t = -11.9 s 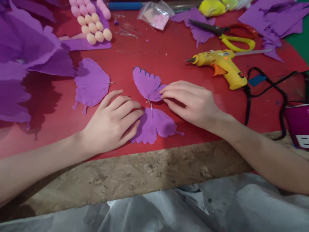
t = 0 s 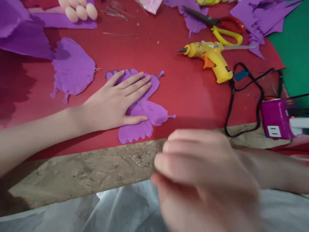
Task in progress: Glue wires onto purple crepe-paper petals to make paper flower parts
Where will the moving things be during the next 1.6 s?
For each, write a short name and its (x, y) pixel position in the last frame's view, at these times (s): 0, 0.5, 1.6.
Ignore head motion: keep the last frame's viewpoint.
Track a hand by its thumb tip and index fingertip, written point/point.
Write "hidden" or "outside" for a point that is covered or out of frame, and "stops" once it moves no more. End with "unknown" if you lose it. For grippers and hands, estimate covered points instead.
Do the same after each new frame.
yellow hot glue gun: (213, 55) (213, 55) (219, 48)
right hand: (171, 194)/(153, 179) (152, 117)/(141, 107) (204, 61)/(215, 56)

